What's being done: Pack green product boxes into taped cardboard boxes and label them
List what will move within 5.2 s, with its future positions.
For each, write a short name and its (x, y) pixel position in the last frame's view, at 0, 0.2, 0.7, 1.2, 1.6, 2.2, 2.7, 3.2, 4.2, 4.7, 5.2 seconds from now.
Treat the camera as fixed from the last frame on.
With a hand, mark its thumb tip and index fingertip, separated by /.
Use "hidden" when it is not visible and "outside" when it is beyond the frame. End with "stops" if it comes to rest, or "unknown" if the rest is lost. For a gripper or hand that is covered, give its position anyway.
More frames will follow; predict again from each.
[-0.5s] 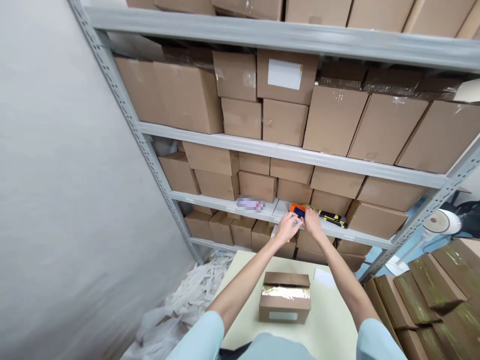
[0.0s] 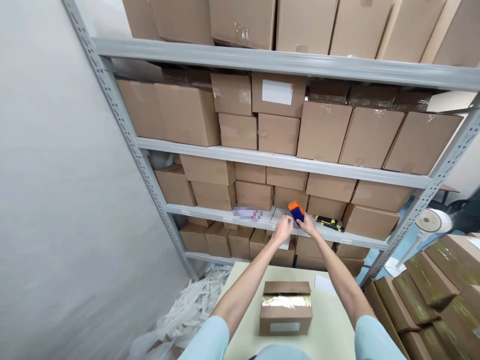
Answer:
small cardboard box with white label: (286, 307) (286, 307) (286, 307) (286, 307) (286, 307) (286, 307) (286, 307) (286, 307) (294, 300) stops
orange and blue tape dispenser: (299, 212) (301, 210) (295, 251) (296, 273) (294, 277) (302, 286) (298, 288) (296, 290) (304, 291) (342, 295) hidden
left hand: (292, 221)/(294, 222) (295, 223)/(296, 222) (283, 246)/(280, 238) (278, 264)/(278, 260) (278, 268)/(278, 273) (270, 287)/(268, 292) (270, 294)/(266, 298) (270, 295)/(268, 301) (286, 322)/(279, 283) (291, 319)/(280, 286) (291, 322)/(279, 287)

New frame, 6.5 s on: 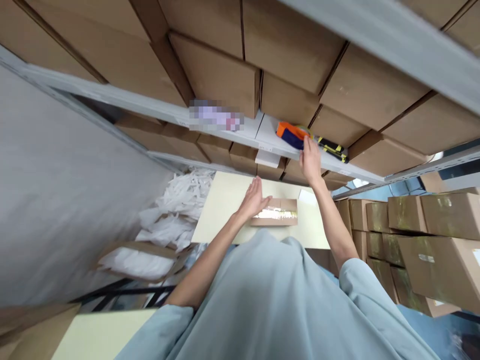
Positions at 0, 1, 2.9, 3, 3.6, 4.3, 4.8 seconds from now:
small cardboard box with white label: (275, 212) (277, 216) (257, 206) stops
orange and blue tape dispenser: (293, 135) (295, 133) hidden (294, 136) (285, 194) (297, 220) (307, 232)
left hand: (272, 196)/(262, 177) (262, 211)/(257, 207) (286, 148)/(294, 140) (276, 158)/(283, 151) (262, 204)/(266, 202) (294, 214)/(292, 214) (320, 241)/(313, 238)
right hand: (301, 156)/(303, 139) (297, 207)/(298, 209) unknown

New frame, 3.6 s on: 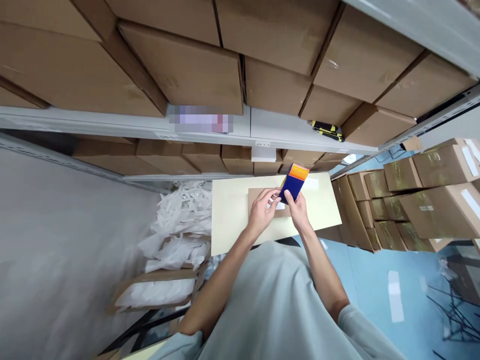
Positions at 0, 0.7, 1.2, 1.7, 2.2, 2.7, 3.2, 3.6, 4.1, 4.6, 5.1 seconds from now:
small cardboard box with white label: (268, 202) (268, 202) (268, 202) (268, 202) (268, 202) (268, 202) (273, 199) (277, 197) (281, 197) (275, 200) (268, 202)
orange and blue tape dispenser: (294, 183) (312, 204) (323, 212) (318, 216) (306, 202) (305, 203) (301, 214) (307, 215) (297, 188) (282, 210) (270, 229)
left hand: (280, 198)/(282, 195) (316, 199)/(313, 200) (345, 216)/(336, 216) (291, 231)/(290, 232) (277, 212)/(277, 214) (274, 210)/(270, 210) unknown
right hand: (285, 191)/(281, 187) (317, 220)/(312, 208) (330, 227)/(325, 219) (323, 227)/(323, 222) (309, 212)/(308, 207) (307, 214)/(307, 208) (307, 222)/(306, 221) (316, 220)/(311, 219) (306, 190)/(306, 194) (293, 210)/(289, 211) (273, 234)/(267, 236)

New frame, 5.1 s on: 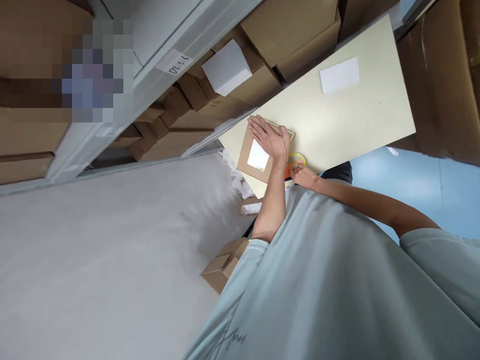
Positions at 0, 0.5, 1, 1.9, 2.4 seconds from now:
orange and blue tape dispenser: (295, 166) (324, 169) (324, 120) (314, 112) (312, 124)
left hand: (286, 123)/(264, 111) (280, 128)/(257, 117) (286, 136)/(265, 121) (279, 130)/(262, 117) (282, 129)/(264, 117)
right hand: (295, 175)/(291, 175) (330, 173)/(322, 168) (329, 125)/(326, 123) (320, 120)/(320, 115) (311, 137)/(313, 133)

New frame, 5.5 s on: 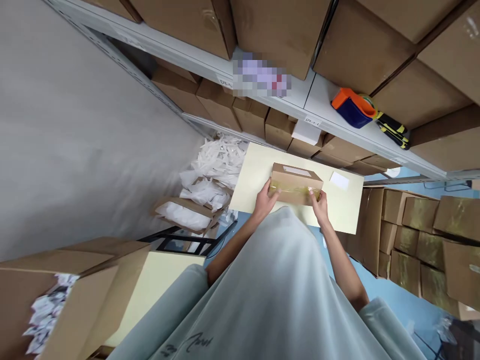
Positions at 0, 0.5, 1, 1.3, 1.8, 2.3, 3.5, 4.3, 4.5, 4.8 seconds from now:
small cardboard box with white label: (295, 184) (298, 188) (300, 189) (306, 182) stops
white label with yellow corner mark: (339, 180) (339, 180) (339, 180) (339, 180) (339, 180) (334, 183) (343, 184) (329, 179) (330, 179) (333, 177)
left hand: (279, 192)/(273, 178) (289, 183)/(280, 186) (281, 184)/(281, 180) (281, 191)/(283, 186) (311, 181)/(310, 174) (327, 182)/(325, 181) (337, 177)/(332, 176) (325, 172)/(323, 174) (325, 173)/(325, 175) (330, 171)/(329, 173)
right hand: (310, 192)/(314, 189) (313, 190)/(311, 194) (316, 195)/(314, 199) (315, 202)/(315, 194) (335, 199)/(334, 196) (336, 189)/(335, 187) (346, 188)/(340, 188) (328, 186)/(328, 175) stops

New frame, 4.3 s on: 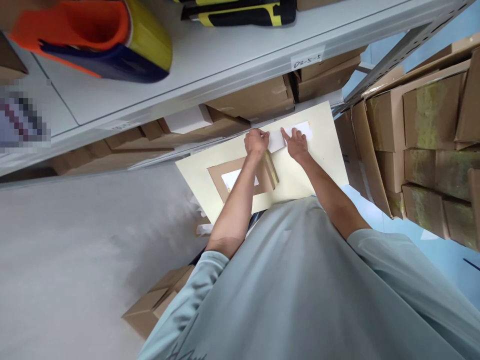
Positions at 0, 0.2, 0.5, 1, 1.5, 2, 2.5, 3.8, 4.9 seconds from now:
white label with yellow corner mark: (276, 140) (277, 141) (271, 141) (264, 187) (248, 218) (220, 240) (139, 279) (191, 241) (230, 215)
left hand: (267, 133)/(267, 137) (267, 135)/(268, 138) (264, 134)/(263, 139) (250, 182)/(248, 191) (219, 228)/(221, 224) (200, 246)/(199, 244) (145, 293)/(166, 273) unknown
right hand: (287, 145)/(282, 129) (288, 144)/(282, 128) (290, 144)/(283, 127) (270, 176)/(279, 180) (250, 216)/(274, 209) (214, 240)/(240, 226) (139, 306)/(156, 282) (192, 253)/(207, 245) (241, 198)/(242, 193)

